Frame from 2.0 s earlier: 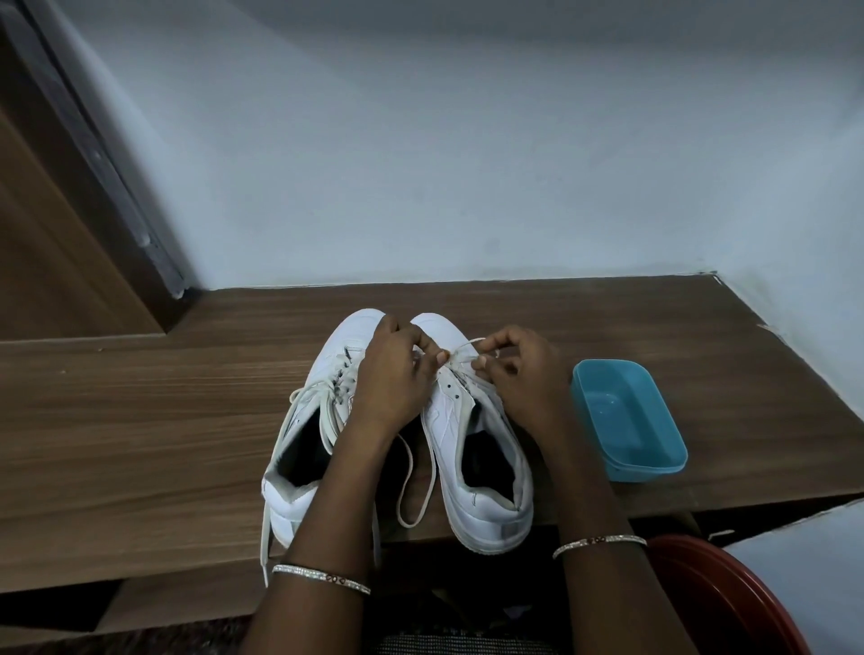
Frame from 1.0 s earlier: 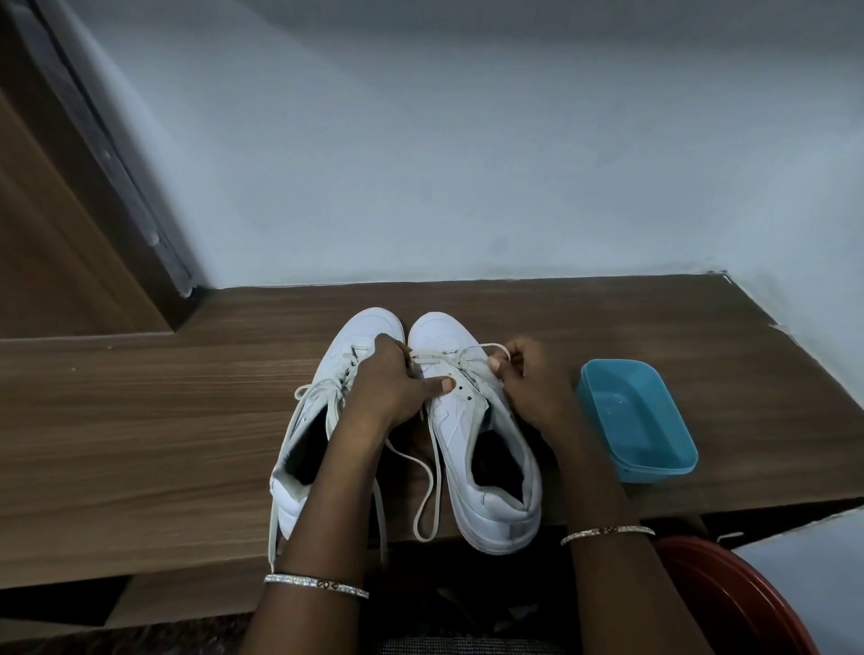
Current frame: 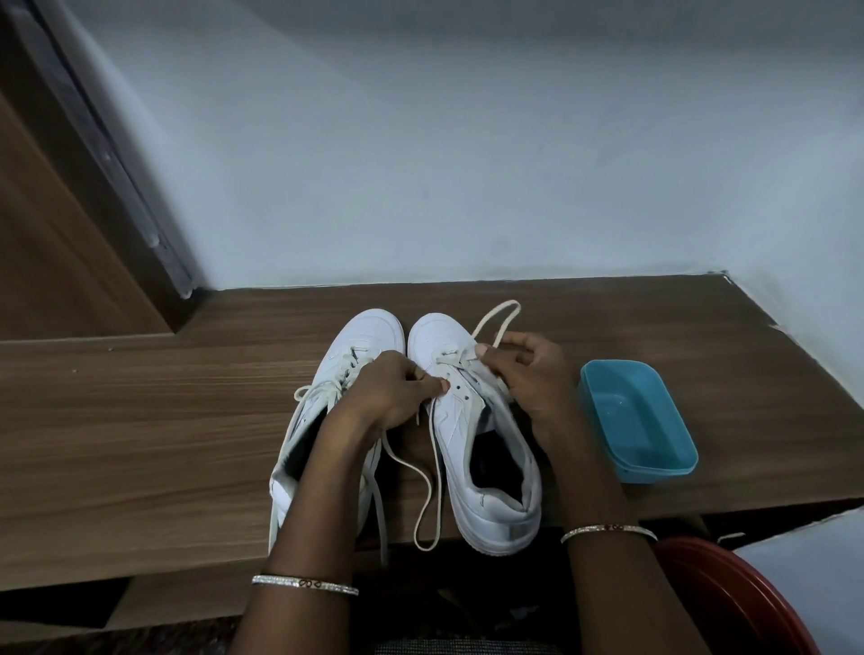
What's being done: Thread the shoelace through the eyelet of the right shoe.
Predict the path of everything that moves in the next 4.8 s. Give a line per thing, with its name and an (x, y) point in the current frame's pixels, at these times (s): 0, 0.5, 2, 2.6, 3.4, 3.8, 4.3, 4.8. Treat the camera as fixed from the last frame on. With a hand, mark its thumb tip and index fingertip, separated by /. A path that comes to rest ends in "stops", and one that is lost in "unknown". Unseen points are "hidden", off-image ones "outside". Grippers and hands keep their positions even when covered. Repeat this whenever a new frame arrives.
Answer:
white flat shoelace: (467, 357) (465, 357) (444, 350) (453, 353) (417, 369) (408, 334) (452, 358) (462, 363)
left hand: (446, 380)/(424, 403) (439, 373)/(428, 401) (415, 313)/(438, 338) (448, 341)/(429, 349) (404, 295)/(413, 332) (398, 298)/(416, 305) (438, 340)/(419, 368) (439, 355)/(429, 372)
right hand: (477, 347)/(491, 341) (492, 342)/(495, 351) (488, 348)/(500, 334) (489, 351)/(497, 336) (476, 357)/(478, 359) (482, 353)/(481, 353) (482, 360)/(476, 356) (486, 365)/(496, 377)

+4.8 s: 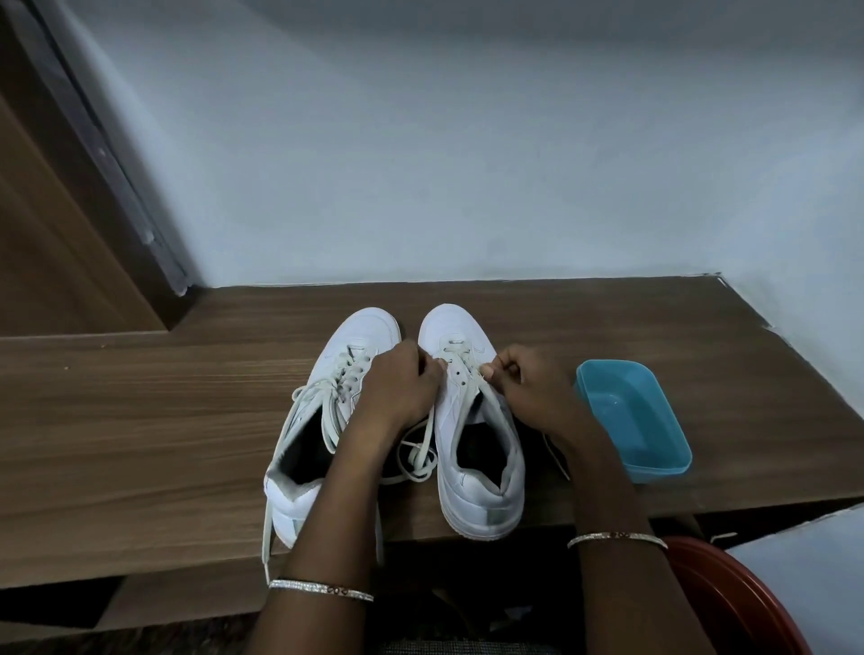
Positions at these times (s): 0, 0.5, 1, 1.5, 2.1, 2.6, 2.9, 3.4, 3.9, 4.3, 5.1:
white flat shoelace: (459, 362) (480, 358) (531, 327) (547, 317) (537, 323) (478, 341) (474, 342) (493, 370) (483, 343) (469, 361) (456, 360)
left hand: (436, 354)/(425, 371) (440, 331)/(440, 340) (464, 325)/(466, 340) (437, 333)/(437, 342) (535, 354)/(532, 369) (471, 306)/(489, 304) (475, 312)/(489, 312) (456, 329)/(447, 342) (489, 413)/(452, 368) (441, 398)/(443, 377) (429, 356)/(429, 372)
right hand: (483, 364)/(492, 376) (505, 337)/(510, 340) (573, 325)/(569, 320) (654, 314)/(652, 294) (582, 295)/(562, 267) (498, 328)/(498, 350) (466, 354)/(468, 358) (527, 314)/(519, 313) (469, 348)/(469, 348) (470, 359)/(468, 365) (460, 368)/(462, 374)

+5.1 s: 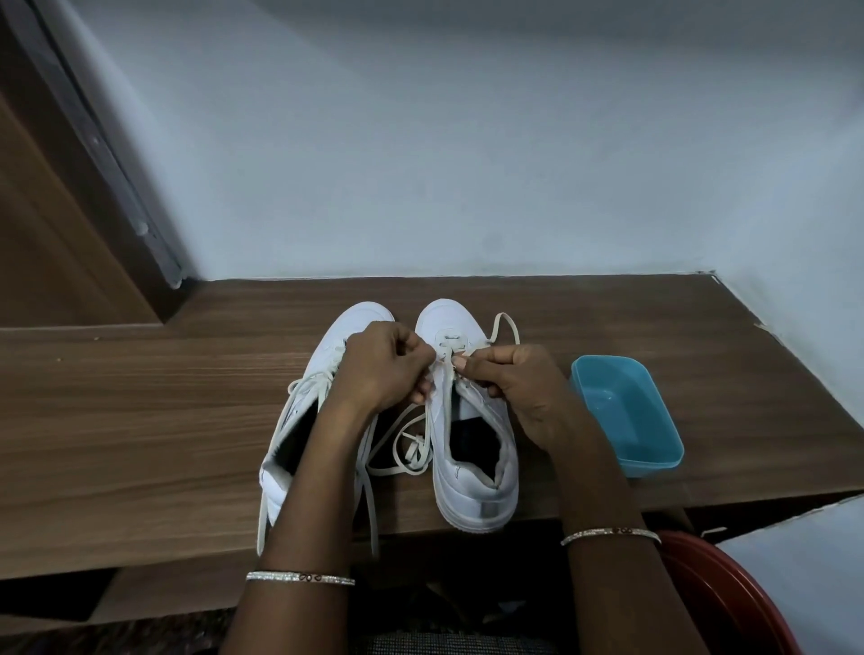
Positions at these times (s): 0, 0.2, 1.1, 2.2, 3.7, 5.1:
white flat shoelace: (452, 354) (437, 349) (431, 345) (454, 357) (445, 354) (435, 355)
left hand: (425, 350)/(425, 366) (382, 310)/(399, 316) (382, 287)/(394, 307) (446, 355)/(439, 359) (434, 388)/(427, 383) (407, 306)/(421, 291)
right hand: (456, 362)/(457, 368) (459, 371)/(460, 365) (463, 355)/(481, 358) (464, 391)/(475, 374) (462, 391)/(450, 354) (433, 321)/(433, 341)

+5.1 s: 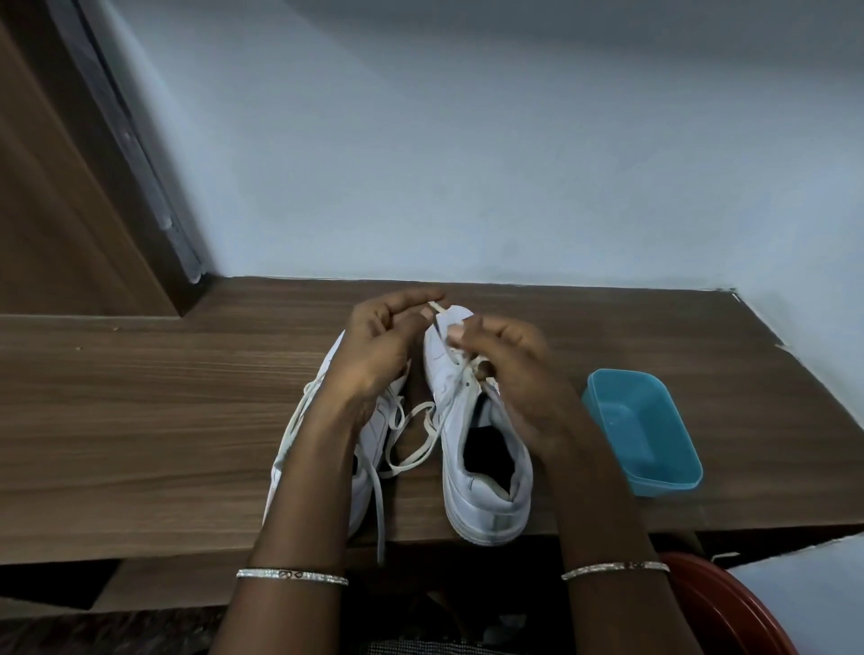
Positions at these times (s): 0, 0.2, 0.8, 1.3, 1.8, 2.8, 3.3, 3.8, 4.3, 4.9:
white flat shoelace: (452, 362) (475, 370) (492, 379) (496, 389) (526, 411) (451, 329) (442, 341) (459, 340) (464, 342) (462, 351)
left hand: (426, 312)/(440, 297) (425, 314)/(427, 321) (382, 310)/(400, 329) (483, 314)/(482, 326) (512, 424)/(517, 408) (410, 300)/(410, 294) (398, 305)/(404, 294) (380, 312)/(385, 300) (418, 297)/(410, 296) (452, 304)/(456, 310)
right hand: (452, 328)/(451, 348) (542, 301)/(538, 320) (640, 329)/(630, 322) (550, 312)/(535, 308) (548, 307)/(535, 304) (462, 336)/(458, 350) (456, 346)/(458, 341) (477, 340)/(467, 344) (478, 331)/(477, 347) (478, 361)/(486, 353)

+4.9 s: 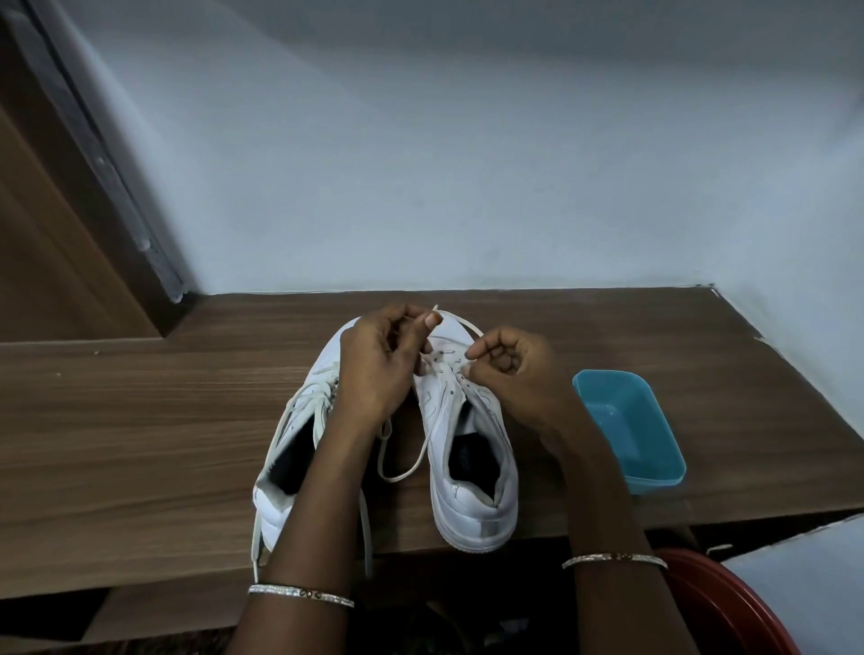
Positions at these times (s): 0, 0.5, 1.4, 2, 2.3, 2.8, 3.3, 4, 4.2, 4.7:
white flat shoelace: (443, 359) (453, 363) (471, 370) (465, 366) (477, 363) (459, 365) (482, 367) (458, 366) (481, 363) (459, 366)
left hand: (431, 314)/(436, 319) (453, 353)/(456, 348) (465, 374)/(458, 375) (469, 380)/(456, 355) (479, 402)/(446, 324) (478, 409)/(427, 312) (478, 409)/(419, 303) (478, 410)/(417, 303) (477, 408)/(417, 302) (466, 390)/(429, 329)
right hand: (460, 368)/(467, 360) (463, 389)/(469, 380) (479, 392)/(474, 379) (478, 369)/(475, 374) (528, 337)/(525, 340) (480, 371)/(477, 368) (550, 332)/(547, 337) (477, 372)/(472, 371) (533, 338)/(529, 342) (494, 366)/(483, 352)

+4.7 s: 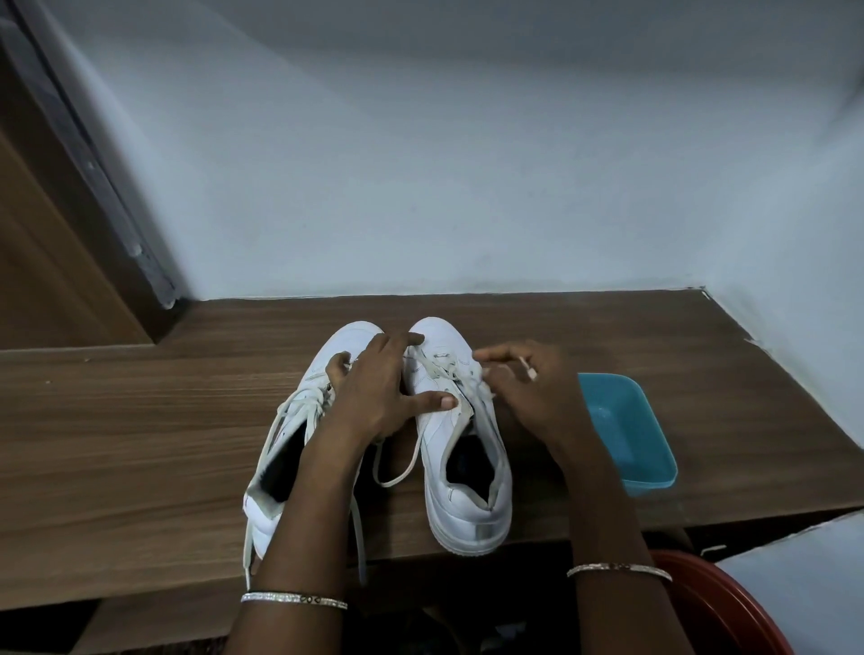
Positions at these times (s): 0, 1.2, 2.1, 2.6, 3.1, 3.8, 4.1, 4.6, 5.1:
white flat shoelace: (452, 370) (491, 367) (480, 369) (468, 374) (460, 375) (455, 376) (452, 377) (455, 376) (493, 364)
left hand: (459, 394)/(422, 333) (446, 386)/(416, 394) (430, 372)/(433, 369) (445, 381)/(453, 363) (431, 383)/(443, 368) (441, 398)/(435, 397) (429, 379)/(421, 394) (422, 375)/(422, 384) (496, 366)/(485, 368)
right hand: (487, 370)/(476, 356) (556, 349)/(546, 327) (530, 354)/(520, 356) (474, 379)/(468, 368) (492, 369)/(484, 375) (469, 377)/(469, 382) (475, 377)/(481, 398) (476, 368)/(476, 392) (508, 331)/(515, 379)

